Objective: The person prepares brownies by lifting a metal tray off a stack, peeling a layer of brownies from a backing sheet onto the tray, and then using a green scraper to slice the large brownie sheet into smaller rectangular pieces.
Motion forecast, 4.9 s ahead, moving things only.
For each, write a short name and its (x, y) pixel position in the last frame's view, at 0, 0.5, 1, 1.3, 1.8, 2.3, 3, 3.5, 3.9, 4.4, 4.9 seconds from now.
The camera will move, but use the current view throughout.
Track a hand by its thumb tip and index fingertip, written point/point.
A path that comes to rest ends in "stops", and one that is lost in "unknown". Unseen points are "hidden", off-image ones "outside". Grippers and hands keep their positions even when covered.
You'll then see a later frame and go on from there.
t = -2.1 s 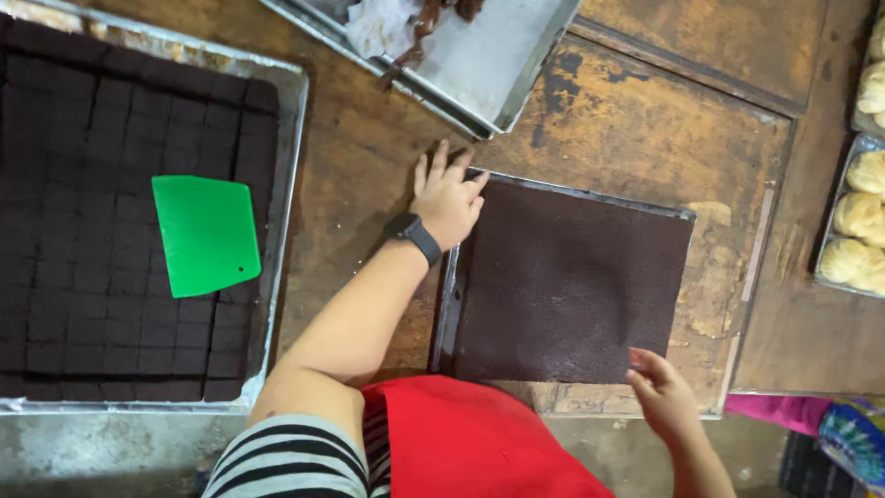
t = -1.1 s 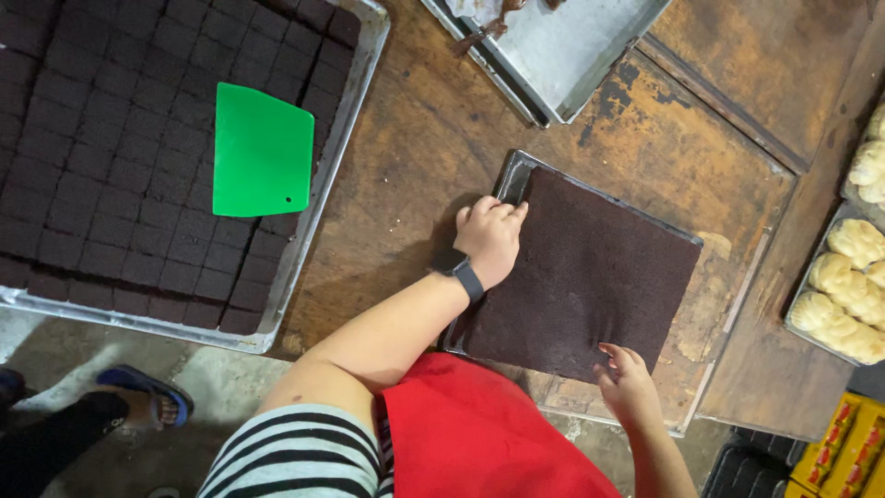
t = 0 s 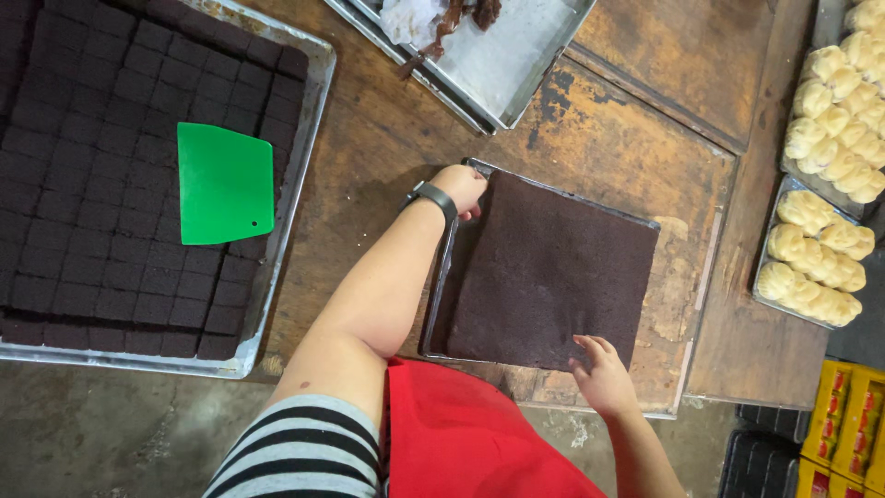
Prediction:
left hand: (480, 183)/(487, 187) (478, 175)/(478, 178) (474, 179)/(477, 182) (476, 178)/(478, 183) (469, 182)/(472, 186) (470, 182)/(474, 185) (464, 188)/(464, 193) (454, 160)/(456, 166) (467, 180)/(475, 170) (485, 70)/(476, 72) (436, 76)/(439, 29)
right hand: (572, 359)/(577, 337) (572, 363)/(577, 341) (570, 371)/(573, 349) (573, 374)/(574, 353) (575, 372)/(576, 353) (576, 370)/(576, 351) (607, 382)/(609, 370) (610, 416)/(613, 403) (599, 414)/(600, 401) (591, 413)/(593, 402) (604, 423)/(607, 408)

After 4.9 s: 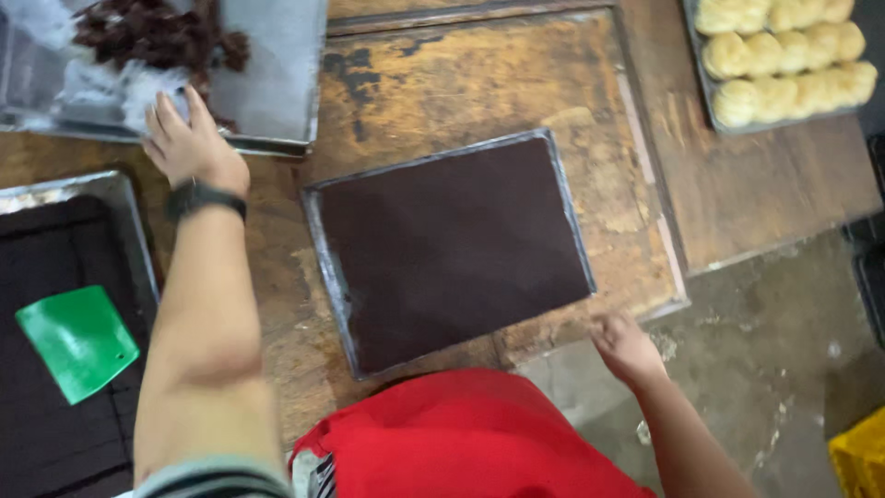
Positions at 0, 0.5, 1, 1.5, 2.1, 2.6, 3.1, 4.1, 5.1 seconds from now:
green plastic scraper: (77, 342) (77, 342) (77, 342) (77, 342) (77, 342) (77, 342) (77, 342) (37, 282) (666, 297)
left hand: (220, 128)/(187, 90) (419, 378)/(368, 311) (425, 364)/(372, 324) (451, 374)/(402, 332) (507, 342)/(496, 346) (358, 416)/(347, 431) outside (112, 304)/(45, 283) (415, 362)/(358, 325)
right hand: (596, 333)/(596, 317) (575, 312)/(593, 268) (580, 313)/(601, 260) (586, 314)/(604, 260) (616, 316)/(625, 283) (637, 294)/(642, 281) (576, 282)/(583, 266) (475, 309)/(486, 269) (672, 288)/(652, 269)

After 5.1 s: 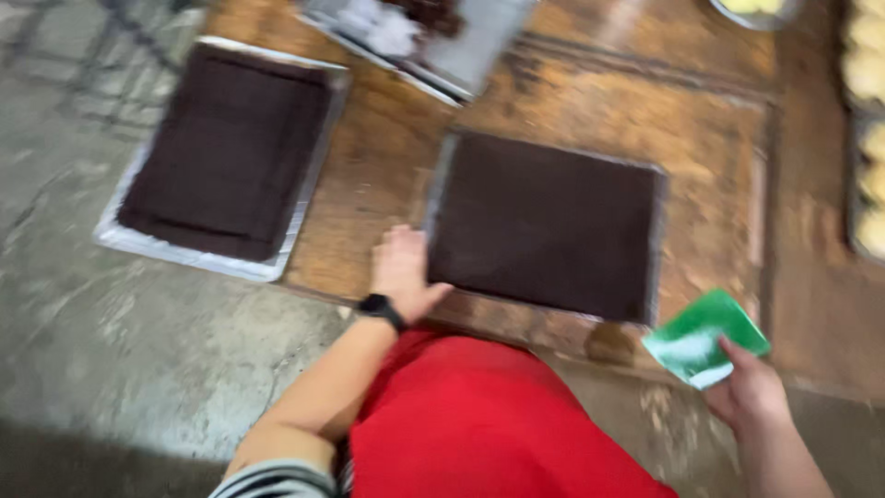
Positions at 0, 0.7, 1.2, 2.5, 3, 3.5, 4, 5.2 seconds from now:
green plastic scraper: (705, 339) (618, 350) (613, 339) (616, 338) (603, 353) (477, 322) (433, 298) (477, 317)
left hand: (447, 286)/(419, 231) (440, 316)/(416, 265) (439, 316)/(417, 265) (436, 315)/(415, 267) (431, 311)/(412, 264) (408, 307)/(409, 269) stops
right hand: (715, 332)/(701, 312) (592, 377)/(598, 339) (605, 368)/(604, 328) (587, 367)/(581, 332) (570, 389)/(566, 354) (464, 354)/(456, 323) (427, 333)/(419, 305) (479, 344)/(488, 313)

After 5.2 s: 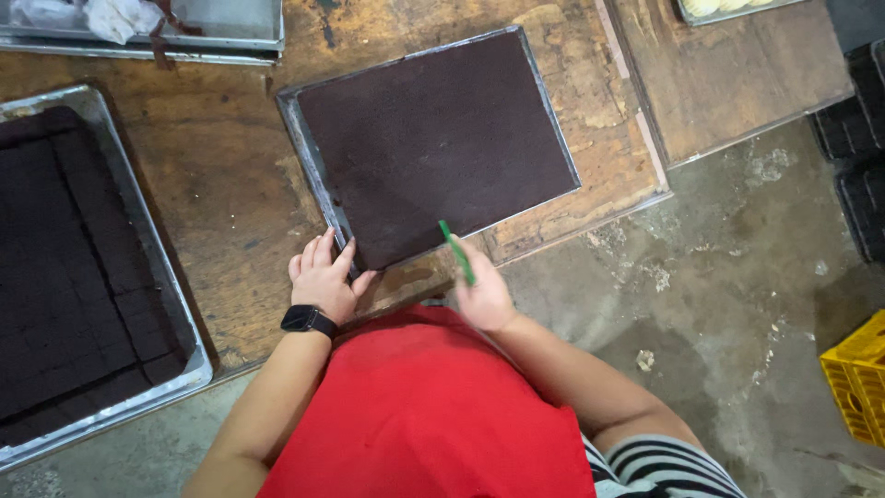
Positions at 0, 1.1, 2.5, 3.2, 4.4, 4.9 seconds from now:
green plastic scraper: (456, 252) (543, 218) (496, 200) (493, 195) (500, 195) (484, 195)
right hand: (461, 272)/(456, 240) (543, 237)/(543, 212) (503, 198)/(509, 187) (502, 186)/(504, 174) (504, 195)/(515, 179) (486, 189)/(495, 178)

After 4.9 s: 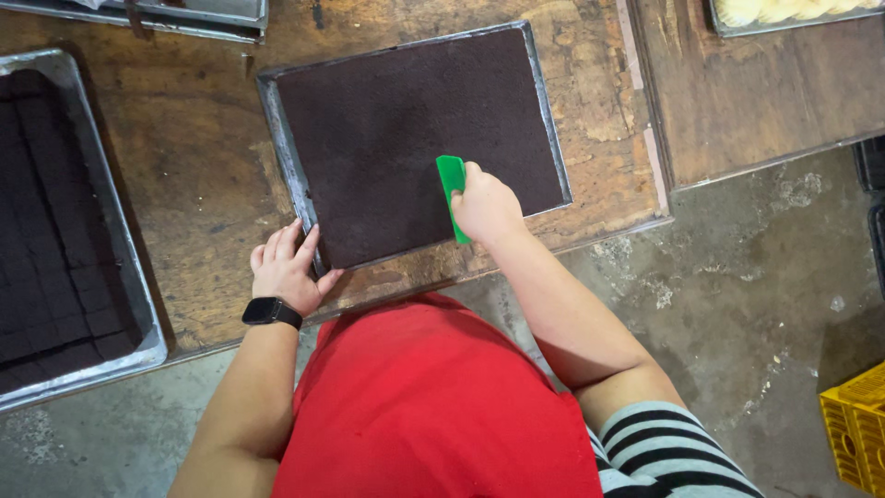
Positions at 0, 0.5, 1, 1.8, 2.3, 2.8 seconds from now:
green plastic scraper: (454, 196) (448, 177) (442, 169) (443, 166) (437, 135) (441, 128)
right hand: (456, 191)/(468, 179) (452, 188)/(463, 180) (446, 183)/(454, 177) (446, 184)/(453, 173) (440, 150)/(449, 142) (444, 143)/(453, 136)

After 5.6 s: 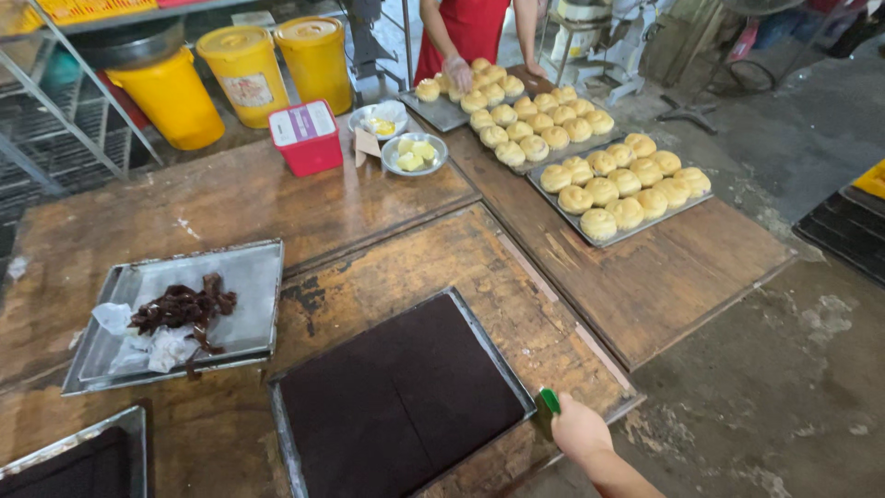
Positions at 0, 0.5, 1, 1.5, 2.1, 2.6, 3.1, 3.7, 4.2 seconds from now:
green plastic scraper: (549, 401) (548, 402) (560, 423) (491, 440) outside outside outside outside (290, 470)
right hand: (558, 412)/(562, 407) (554, 413)/(564, 408) (557, 414)/(572, 406) (493, 438)/(495, 418) outside outside outside outside/(303, 494) (294, 484)/(301, 470)

